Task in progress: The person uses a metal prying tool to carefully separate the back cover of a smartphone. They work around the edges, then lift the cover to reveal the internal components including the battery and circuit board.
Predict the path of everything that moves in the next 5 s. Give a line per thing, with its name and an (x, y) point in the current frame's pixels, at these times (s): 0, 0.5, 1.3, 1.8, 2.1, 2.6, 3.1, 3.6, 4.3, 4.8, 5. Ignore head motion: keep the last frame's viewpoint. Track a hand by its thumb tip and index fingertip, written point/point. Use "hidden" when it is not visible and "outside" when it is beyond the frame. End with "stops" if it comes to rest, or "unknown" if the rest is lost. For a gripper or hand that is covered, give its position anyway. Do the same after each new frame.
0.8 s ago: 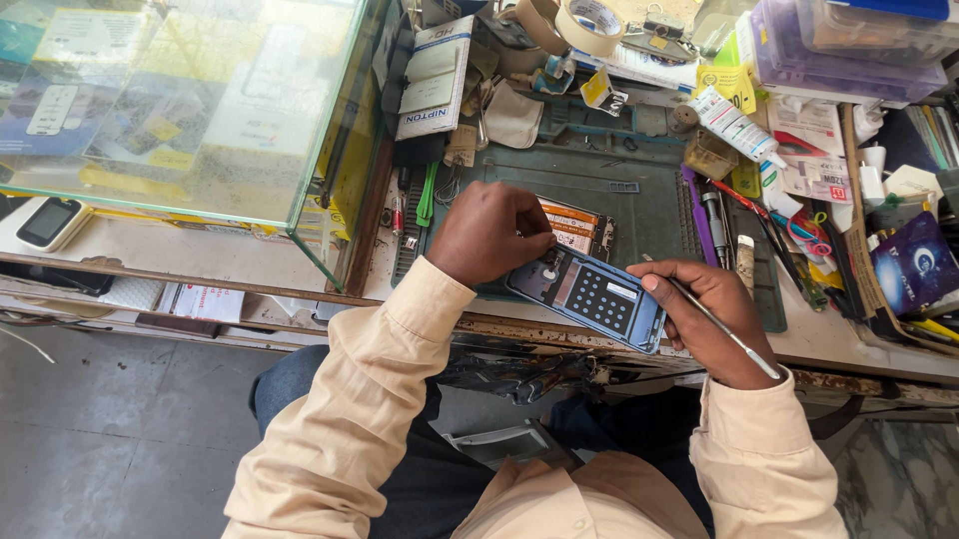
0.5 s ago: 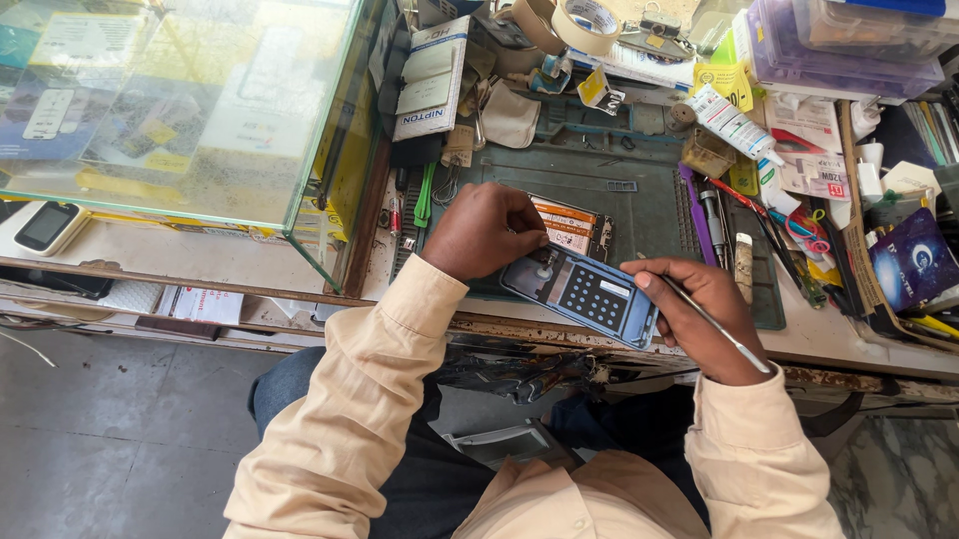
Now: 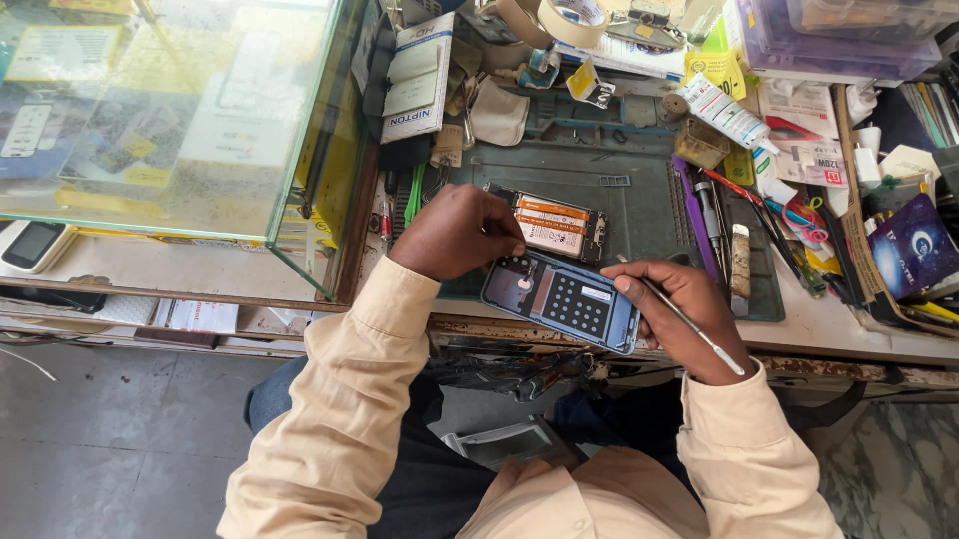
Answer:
blue phone back cover: (563, 299) (562, 306) (551, 330) (564, 309) (571, 297) (580, 270) (586, 251) (580, 270) (581, 269) (588, 269) (589, 268)
thin metal prying tool: (688, 320) (687, 325) (677, 346) (694, 329) (709, 326) (718, 312) (714, 301) (705, 316) (679, 346) (693, 324) (694, 330)
left hand: (517, 249)/(518, 238) (520, 256)/(519, 245) (505, 281)/(514, 274) (519, 257)/(521, 250) (523, 244)/(526, 232) (535, 221)/(536, 208) (540, 210)/(541, 199) (534, 228)/(537, 218) (538, 230)/(537, 219) stops
right hand: (618, 283)/(602, 281) (618, 287)/(602, 286) (611, 309)/(594, 308) (629, 288)/(613, 285) (641, 278)/(629, 270) (653, 257)/(648, 242) (659, 241)/(660, 227) (655, 263)/(658, 248) (635, 299)/(641, 290) (640, 283)/(644, 276) (641, 290)/(645, 279)

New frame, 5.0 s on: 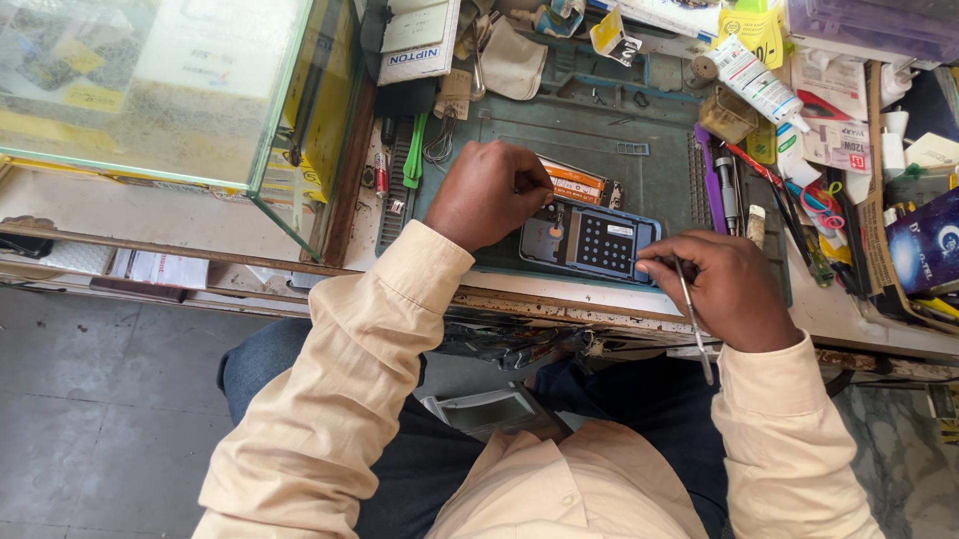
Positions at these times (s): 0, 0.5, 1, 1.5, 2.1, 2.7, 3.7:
blue phone back cover: (590, 241) (591, 239) (589, 236) (593, 233) (595, 234) (622, 254) (565, 272)
thin metal prying tool: (692, 311) (661, 281) (615, 250) (621, 239) (630, 241) (747, 268) (668, 325)
left hand: (547, 195)/(544, 183) (549, 192)/(548, 181) (558, 192)/(555, 181) (559, 191)/(561, 178) (557, 190)/(557, 179) (560, 204)/(561, 202) (562, 218)/(558, 154)
right hand: (641, 267)/(646, 256) (617, 246)/(627, 235) (591, 209)/(604, 197) (594, 200)/(606, 191) (600, 204)/(606, 191) (679, 224)/(678, 210) (622, 289)/(629, 275)

